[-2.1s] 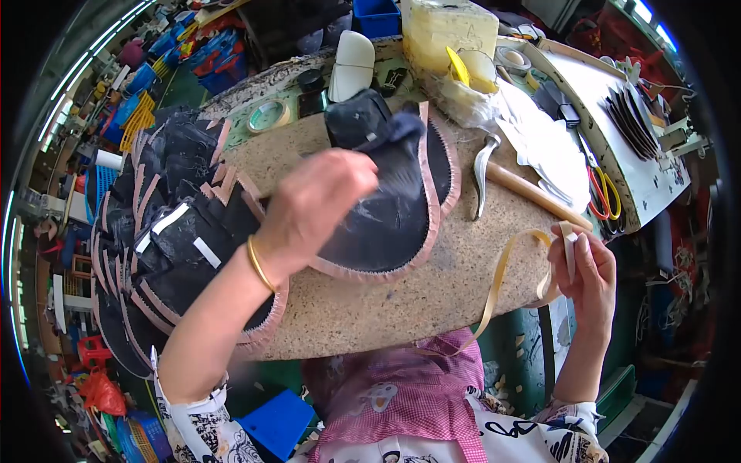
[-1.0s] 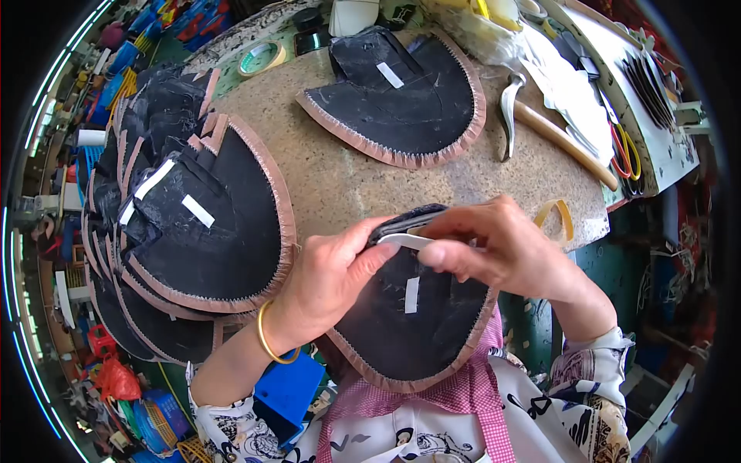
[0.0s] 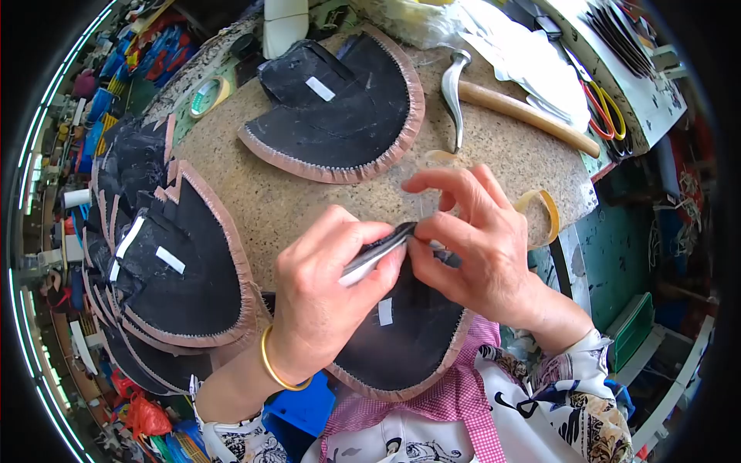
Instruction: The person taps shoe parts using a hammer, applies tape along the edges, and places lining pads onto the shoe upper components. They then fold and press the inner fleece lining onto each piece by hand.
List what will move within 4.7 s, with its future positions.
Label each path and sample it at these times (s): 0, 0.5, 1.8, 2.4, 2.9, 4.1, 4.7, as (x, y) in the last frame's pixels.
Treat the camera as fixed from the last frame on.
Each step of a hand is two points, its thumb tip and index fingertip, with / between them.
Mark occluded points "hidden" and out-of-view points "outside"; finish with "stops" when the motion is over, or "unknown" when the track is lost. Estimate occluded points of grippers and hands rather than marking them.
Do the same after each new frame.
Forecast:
black shoe upper with pink trim: (399, 324) (165, 243) stops
black shoe upper with pink trim: (336, 110) (336, 110) (390, 306) (401, 304) (407, 302) (382, 299) (346, 269)
strip of tape with yellow backing: (535, 211) (534, 222) (491, 217) (441, 247) (471, 238) (535, 274) hidden
left hand: (388, 252)/(381, 229) (186, 76)/(189, 75) (345, 281)/(339, 226) (367, 250)/(372, 214) (399, 240)/(393, 222) (336, 265)/(318, 245) (255, 211)/(247, 186)
right hand: (421, 247)/(431, 236) (638, 179)/(624, 191) (361, 257)/(348, 250) (463, 205)/(455, 209) (499, 201)/(494, 202) (552, 232)/(540, 238) (550, 87)/(552, 74)

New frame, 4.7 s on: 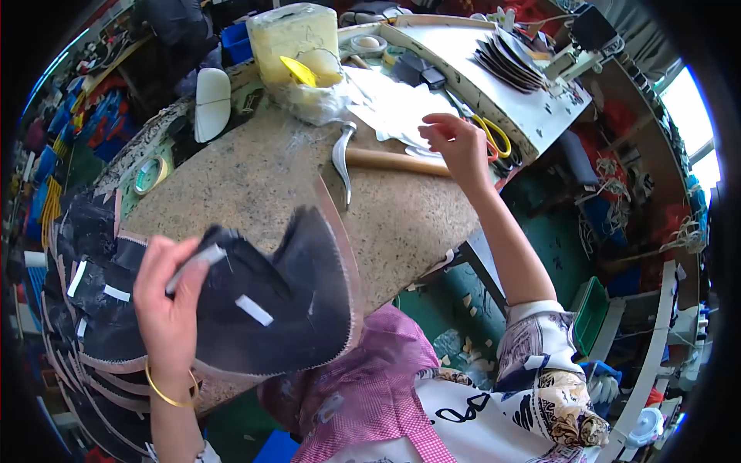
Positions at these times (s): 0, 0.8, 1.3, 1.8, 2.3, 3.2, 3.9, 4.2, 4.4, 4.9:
black shoe upper with pink trim: (272, 307) (270, 263) (263, 296) (244, 275) (245, 267) (277, 359) (273, 351) (273, 370) (289, 369) (285, 348)
white crescent lining pad: hidden (404, 125) (337, 199) (284, 295) (293, 301) (310, 381) (302, 380) hidden hidden hidden
left hand: (203, 263)/(195, 246) (301, 255)/(299, 225) (245, 240)/(248, 207) (254, 312)/(244, 289) (204, 214)/(202, 206) (237, 326)/(240, 320) (251, 317)/(249, 319) (248, 297)/(236, 293) (232, 315)/(226, 302) (242, 323)/(217, 290)
right hand: (421, 135)/(423, 123) (399, 115)/(409, 111) (386, 173)/(376, 169) (328, 275)/(309, 236) (322, 193)/(305, 188) (277, 277)/(259, 259) (235, 267)/(240, 260) (299, 331)/(279, 323) (322, 340)/(300, 330) (315, 282)/(299, 269)

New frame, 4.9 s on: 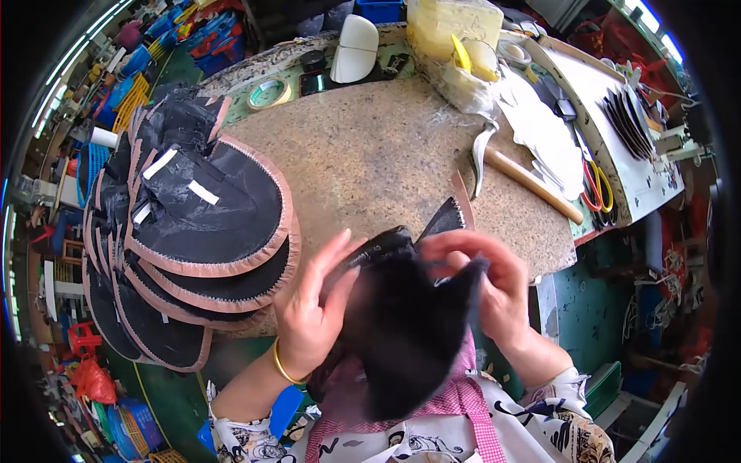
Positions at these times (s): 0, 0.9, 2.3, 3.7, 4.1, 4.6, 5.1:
black shoe upper with pink trim: (405, 313) (398, 271) (411, 194) (359, 107) stops
left hand: (349, 270)/(342, 230) (345, 223)/(334, 236) (309, 228)/(314, 197) (315, 247)/(331, 230) (309, 235)/(336, 237) (313, 232)/(329, 243) (381, 288)/(392, 262)
right hand: (451, 260)/(435, 240) (482, 241)/(466, 207) (475, 187)/(463, 179) (397, 225)/(343, 204) (394, 247)/(350, 211) (406, 285)/(361, 211) (411, 254)/(398, 259)

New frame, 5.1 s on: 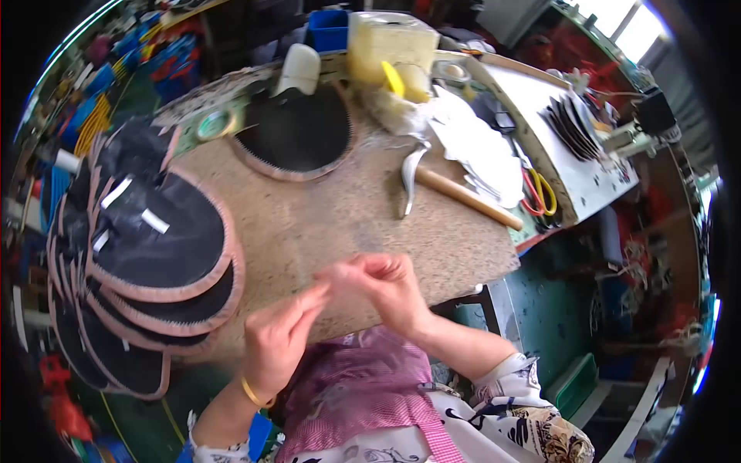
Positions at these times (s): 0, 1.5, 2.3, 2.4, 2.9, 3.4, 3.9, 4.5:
black shoe upper with pink trim: (160, 234) (160, 234) (160, 234) (330, 264) (321, 296) (331, 324) (329, 299) (339, 329)
white crescent lining pad: hidden (378, 263) (325, 304) (322, 304) (306, 333) (313, 362) (316, 363) (333, 346)
left hand: (314, 305)/(320, 280) (321, 246)/(325, 221) (298, 254)/(297, 210) (312, 200)/(307, 170) (305, 237)/(293, 221) (275, 274)/(278, 281) (286, 275)/(286, 269) (286, 293)/(294, 248)
right hand: (338, 271)/(328, 278) (443, 200)/(433, 198) (404, 259)/(418, 217) (389, 249)/(409, 206) (358, 230)/(343, 232) (333, 254)/(326, 240) (316, 302)/(310, 280) (359, 317)/(340, 304)

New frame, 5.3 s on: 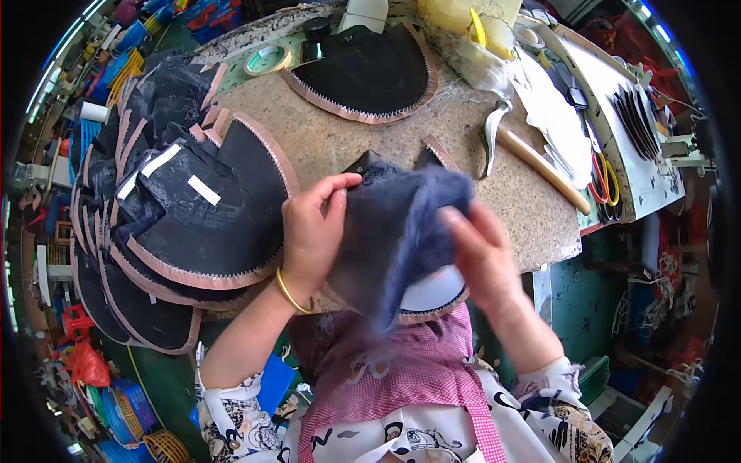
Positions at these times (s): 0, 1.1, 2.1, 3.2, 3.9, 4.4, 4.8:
black shoe upper with pink trim: (388, 243) (407, 247) (423, 242) (398, 244) (415, 236) (453, 176) (409, 149)
left hand: (342, 189)/(353, 178) (368, 205)/(393, 192) (418, 280)/(409, 215) (433, 155)/(435, 154) (416, 232)/(397, 167) (320, 143)/(379, 186) (288, 182)/(309, 171)
right hand: (449, 207)/(436, 198) (458, 275)/(452, 234) (458, 199)/(454, 160) (458, 222)/(465, 200) (456, 300)/(424, 267) (528, 157)/(515, 142) (470, 148)/(454, 134)

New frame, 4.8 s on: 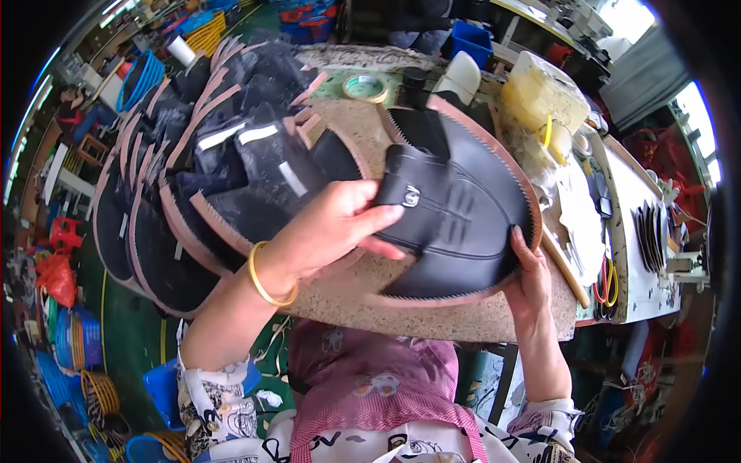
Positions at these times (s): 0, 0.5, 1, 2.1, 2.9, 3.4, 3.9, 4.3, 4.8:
black shoe upper with pink trim: (461, 214) (448, 121) stops
black shoe upper with pink trim: (284, 191) (299, 201) (444, 266) (429, 258) (428, 285) (438, 311) (426, 307) (385, 347) (409, 345)
white crescent lining pad: hidden hidden (575, 241) (447, 294) (424, 323) (441, 352) (420, 349) hidden hidden
left hand: (396, 210)/(407, 207) (246, 165)/(243, 144) (447, 200)/(459, 168) (425, 291)/(433, 264) (437, 225)/(445, 206) (416, 254)/(405, 236) (404, 270)/(393, 268) (401, 266)/(396, 260) (420, 286)/(425, 247)
right hand: (517, 230)/(508, 216) (564, 218)/(570, 208) (581, 233)/(584, 236) (485, 302)/(490, 275) (484, 243)/(464, 243) (474, 252)/(472, 240) (458, 246)/(444, 233) (445, 321)/(437, 300) (450, 319)/(441, 305)

